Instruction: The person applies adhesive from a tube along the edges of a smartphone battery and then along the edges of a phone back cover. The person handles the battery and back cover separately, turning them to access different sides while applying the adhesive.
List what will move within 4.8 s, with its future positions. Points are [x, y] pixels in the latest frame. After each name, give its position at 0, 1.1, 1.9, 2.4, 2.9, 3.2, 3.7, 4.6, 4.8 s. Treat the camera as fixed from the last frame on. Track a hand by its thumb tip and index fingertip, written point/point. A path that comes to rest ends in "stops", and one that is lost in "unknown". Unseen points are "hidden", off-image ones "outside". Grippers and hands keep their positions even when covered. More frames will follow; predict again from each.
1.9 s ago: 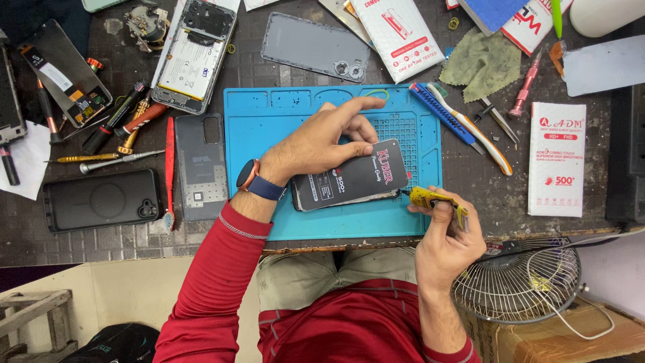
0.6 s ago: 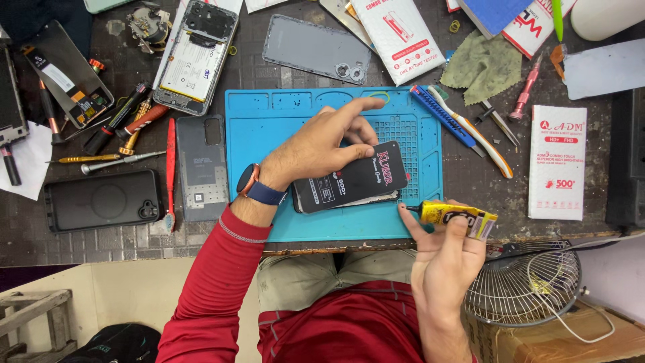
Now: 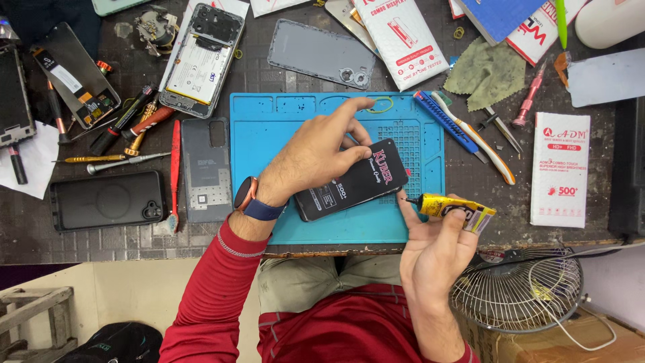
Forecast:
smartphone with black KUBER screen: [352, 180] [343, 173] stops
yellow adhesive tube: [451, 209] [439, 152] [345, 231] [336, 227] [335, 226] [335, 226] [341, 227] [356, 229] [357, 229]
left hand: [367, 152]/[371, 104] [331, 140]/[322, 110] [334, 133]/[321, 105] stops
right hand: [461, 208]/[457, 193] [450, 150]/[440, 138] [343, 233]/[345, 220] [337, 229]/[336, 216] [336, 229]/[335, 216] [337, 228]/[336, 215] [341, 227]/[340, 215] [356, 228]/[355, 218] [357, 228]/[356, 218]

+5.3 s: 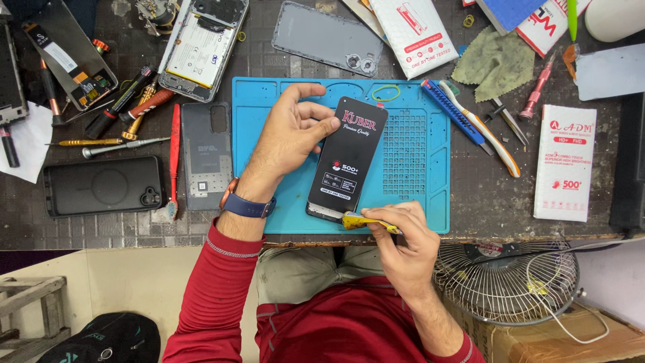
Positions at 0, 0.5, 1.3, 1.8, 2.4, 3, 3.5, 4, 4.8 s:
yellow adhesive tube: [368, 223] [378, 224] [387, 223] [392, 222] [395, 219] [396, 215] [398, 213] [399, 210] [434, 171]
right hand: [368, 221]/[369, 212] [376, 220]/[377, 212] [382, 219]/[381, 212] [386, 217]/[386, 210] [390, 213]/[390, 208] [391, 212]/[392, 205] [395, 208]/[394, 201] [400, 208]/[401, 201] [311, 216]/[391, 170]

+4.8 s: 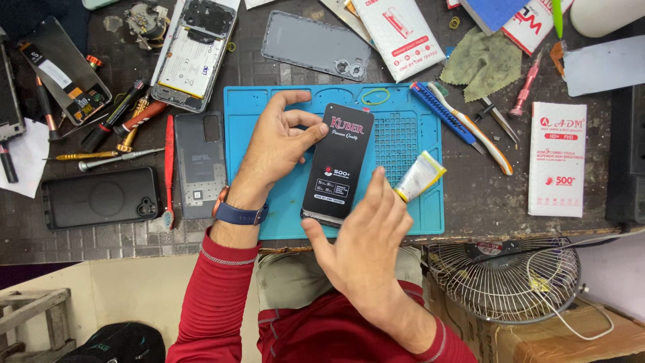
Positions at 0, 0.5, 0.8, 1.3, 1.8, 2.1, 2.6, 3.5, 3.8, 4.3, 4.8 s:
smartphone with black KUBER screen: [338, 164] [338, 153] [339, 154] [324, 155] [343, 153] [344, 153] [345, 152] stops
yellow adhesive tube: [419, 177] [419, 177] [419, 177] [419, 177] [419, 177] [411, 171] [425, 196] [312, 192] [301, 189] stops
left hand: [326, 126]/[309, 97] [323, 124]/[307, 97] [321, 125]/[304, 97] [305, 154]/[289, 128] [297, 144]/[299, 149] [292, 142]/[296, 145] [291, 139]/[296, 139] [291, 134]/[295, 134] stops
right hand: [305, 220]/[383, 172] [299, 184]/[364, 138] [309, 181]/[363, 128] [339, 179]/[326, 116] [358, 177]/[331, 120] [406, 198]/[409, 129] [426, 213]/[432, 182] [329, 202]/[323, 180] [329, 199]/[318, 176] stops

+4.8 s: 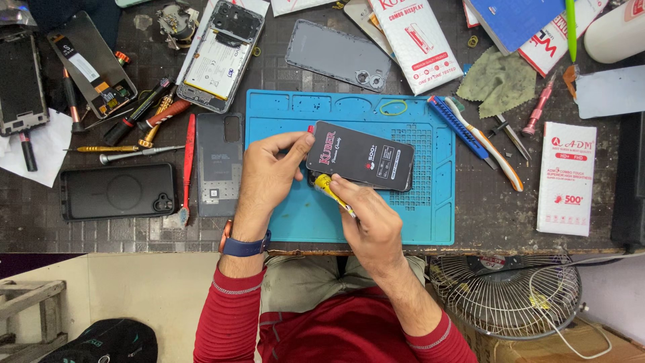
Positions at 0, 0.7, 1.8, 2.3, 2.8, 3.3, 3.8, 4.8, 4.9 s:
yellow adhesive tube: [334, 194] [334, 197] [342, 199] [348, 199] [356, 197] [366, 196] [373, 195] [397, 197] [399, 198]
right hand: [343, 205]/[334, 181] [344, 206]/[334, 184] [352, 207]/[340, 186] [359, 207]/[347, 187] [366, 205]/[353, 185] [372, 204]/[360, 186] [379, 203]/[367, 186] [400, 206]/[387, 188] [402, 206]/[390, 188]

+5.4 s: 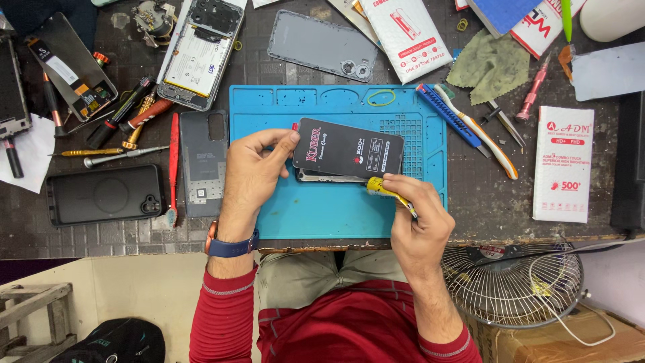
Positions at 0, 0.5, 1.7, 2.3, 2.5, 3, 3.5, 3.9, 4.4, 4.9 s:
yellow adhesive tube: [390, 194] [429, 193] [393, 199] [391, 198] [392, 199] [398, 199] [403, 198] [408, 199] [414, 199] [417, 199]
left hand: [297, 134]/[297, 135] [296, 136]/[300, 141] [298, 141]/[304, 150] stops
right hand: [402, 198]/[388, 181] [430, 194]/[434, 182] [391, 199]/[398, 191] [388, 198]/[394, 191] [390, 198]/[396, 191] [397, 199]/[404, 192] [401, 199]/[409, 193] [408, 199]/[414, 197] [412, 200]/[420, 196] [418, 200]/[423, 196]

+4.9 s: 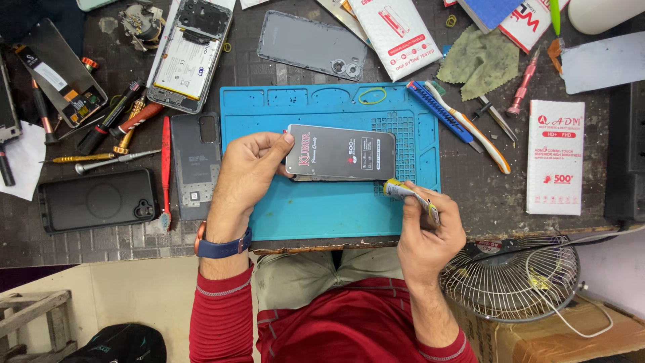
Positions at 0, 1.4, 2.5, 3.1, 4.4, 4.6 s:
yellow adhesive tube: [410, 196] [419, 197] [426, 195] [455, 190] [469, 164] [469, 164]
left hand: [289, 136]/[297, 146] [290, 136]/[296, 145] [289, 136]/[296, 145] [290, 140]/[297, 148] [282, 140]/[292, 150] [270, 133]/[288, 147]
right hand: [411, 197]/[416, 192] [421, 198]/[429, 193] [425, 194]/[432, 194] [454, 191]/[477, 187] [347, 185]/[337, 130] [346, 180]/[336, 128]

